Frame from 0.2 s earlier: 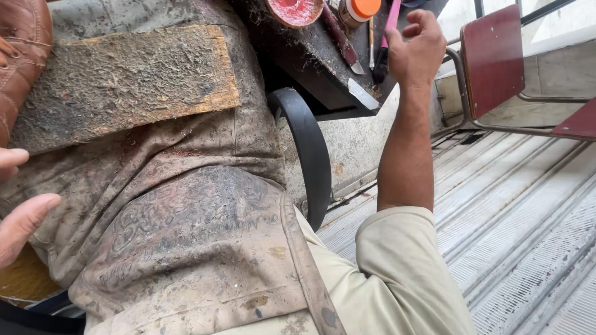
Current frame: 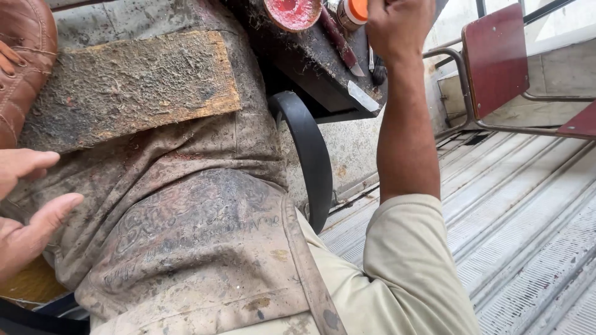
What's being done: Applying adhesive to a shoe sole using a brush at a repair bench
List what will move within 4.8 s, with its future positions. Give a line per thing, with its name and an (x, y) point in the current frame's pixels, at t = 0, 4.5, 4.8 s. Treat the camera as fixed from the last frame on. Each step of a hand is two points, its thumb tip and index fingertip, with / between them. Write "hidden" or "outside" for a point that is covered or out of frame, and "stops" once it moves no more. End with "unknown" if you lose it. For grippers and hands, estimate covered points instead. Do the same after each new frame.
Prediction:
long wooden-handled glue brush: hidden (289, 47) (308, 52)
right hand: outside/(385, 19) (243, 42)/(251, 27) (249, 39)/(256, 30)

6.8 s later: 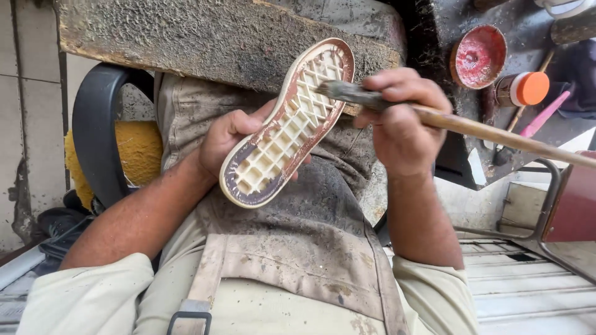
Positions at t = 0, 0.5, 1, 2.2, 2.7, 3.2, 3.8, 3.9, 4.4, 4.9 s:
long wooden-handled glue brush: (461, 126) (460, 165) (448, 212) (454, 178) (452, 168) outside (565, 110) (518, 149) (471, 170) (403, 226)
cream shoe sole with grid pattern: (291, 124) (286, 142) (290, 148) (292, 131) (294, 126) (280, 115) (298, 107) (307, 106) (321, 112) (327, 104)
left hand: (258, 131)/(304, 100) (242, 157)/(302, 113) (240, 173)/(302, 127) (252, 155)/(308, 112) (258, 152)/(302, 103) (244, 93)/(291, 120) (257, 83)/(310, 109) (265, 81)/(324, 110) (265, 80)/(332, 118) (285, 73)/(346, 100)
right hand: (396, 112)/(389, 97) (358, 95)/(371, 93) (346, 121)/(355, 125) (347, 138)/(344, 149) (325, 160)/(339, 153) (498, 65)/(516, 60) (514, 84)/(539, 81) (467, 123)/(489, 119) (379, 128)/(391, 124) (330, 173)/(338, 170)

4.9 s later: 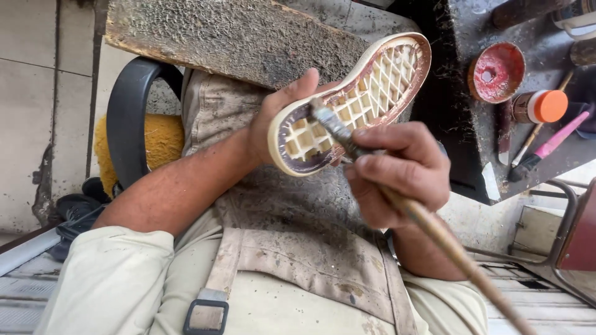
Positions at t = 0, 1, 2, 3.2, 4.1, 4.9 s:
long wooden-handled glue brush: (424, 221) (425, 240) (531, 169) (490, 154) (583, 200) (580, 157)
cream shoe sole with grid pattern: (352, 102) (357, 108) (346, 110) (342, 79) (353, 114) (316, 130)
left hand: (315, 71)/(371, 100) (306, 83)/(363, 104) (306, 108)/(356, 95) (317, 126)/(309, 39) (316, 21)/(371, 26) outside/(374, 38)
right hand: (354, 166)/(362, 164) (362, 189)/(355, 188) (408, 111)/(407, 124) (412, 119)/(438, 112) (420, 92)/(437, 90) (413, 86)/(427, 85)

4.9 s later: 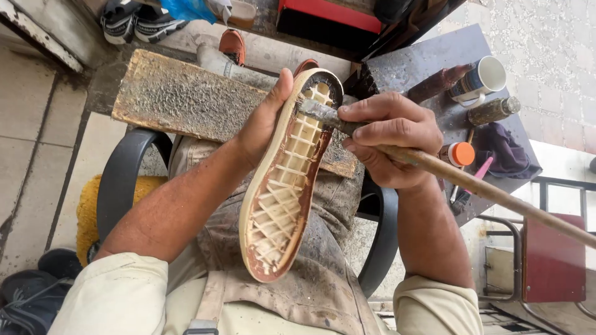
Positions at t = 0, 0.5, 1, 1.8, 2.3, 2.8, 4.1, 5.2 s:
long wooden-handled glue brush: (452, 173) (446, 170) (428, 164) (542, 147) (520, 140) (420, 210) (379, 240) (432, 209)
cream shoe sole with grid pattern: (291, 175) (282, 176) (283, 188) (292, 186) (286, 168) (297, 177) (288, 178) (282, 179)
left hand: (288, 73)/(325, 112) (279, 96)/(307, 131) (280, 107)/(308, 144) (275, 157)/(313, 157) (260, 134)/(312, 155) (275, 129)/(325, 158) (278, 129)/(322, 156) (265, 137)/(316, 152)
right hand: (351, 139)/(358, 137) (343, 158)/(344, 165) (349, 147)/(348, 163) (457, 133)/(468, 134) (446, 131)/(454, 129) (356, 189)/(368, 184) (307, 206)/(314, 211) (366, 139)/(376, 145)

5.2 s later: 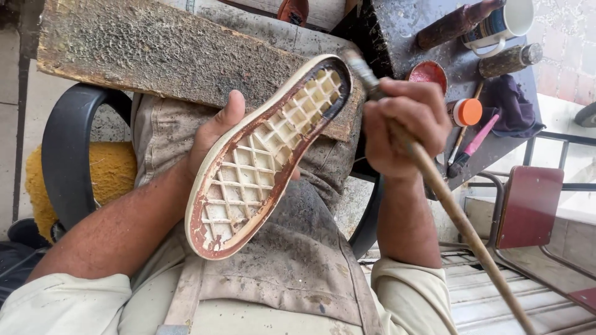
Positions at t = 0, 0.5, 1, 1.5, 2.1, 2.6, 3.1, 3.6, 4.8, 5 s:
long wooden-handled glue brush: (442, 194) (456, 185) (420, 197) (423, 222) (529, 144) (532, 103) (427, 198) (441, 171) (435, 200) (466, 189)
cream shoe sole with grid pattern: (265, 156) (267, 157) (271, 143) (271, 141) (263, 133) (265, 123) (285, 120) (284, 125) (273, 135) (273, 130)
left hand: (241, 104)/(306, 121) (240, 103)/(304, 123) (246, 104)/(307, 122) (248, 106)/(296, 118) (230, 84)/(293, 105) (212, 96)/(282, 104) (230, 83)/(308, 110) (220, 85)/(307, 115) (207, 93)/(302, 115) (197, 88)/(296, 111)
right hand: (369, 105)/(380, 113) (359, 109)/(376, 116) (349, 146)/(343, 159) (316, 154)/(325, 159) (444, 93)/(454, 93) (444, 92)/(451, 89) (356, 167)/(371, 163) (364, 106)/(378, 112) (349, 128)/(357, 136) (397, 104)/(410, 110)

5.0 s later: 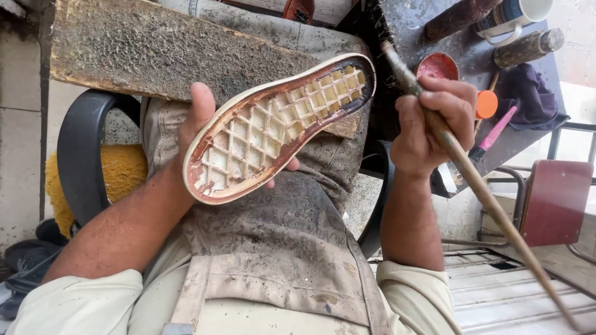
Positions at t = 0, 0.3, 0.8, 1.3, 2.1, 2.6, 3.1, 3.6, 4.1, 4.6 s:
long wooden-handled glue brush: (477, 184) (375, 233) (431, 137) (440, 126) (554, 106) (503, 121) (424, 181) (444, 206) (485, 200) (486, 160)
cream shoe sole with grid pattern: (275, 128) (290, 126) (283, 118) (275, 116) (248, 82) (262, 74) (280, 96) (298, 130) (299, 135) (275, 156)
left hand: (197, 87)/(298, 108) (232, 86)/(320, 122) (236, 109)/(301, 119) (226, 103)/(293, 112) (247, 146)/(202, 35) (263, 125)/(224, 27) (276, 150)/(254, 40) (263, 140)/(313, 41) (262, 61)/(319, 66) (256, 3)/(326, 64)
right hand: (402, 97)/(415, 103) (299, 179)/(306, 180) (343, 115)/(341, 137) (343, 105)/(345, 108) (449, 85)/(460, 84) (460, 94)/(480, 95) (325, 116)/(340, 111) (329, 140)/(334, 132) (346, 87)/(359, 93) (346, 81)/(349, 87)

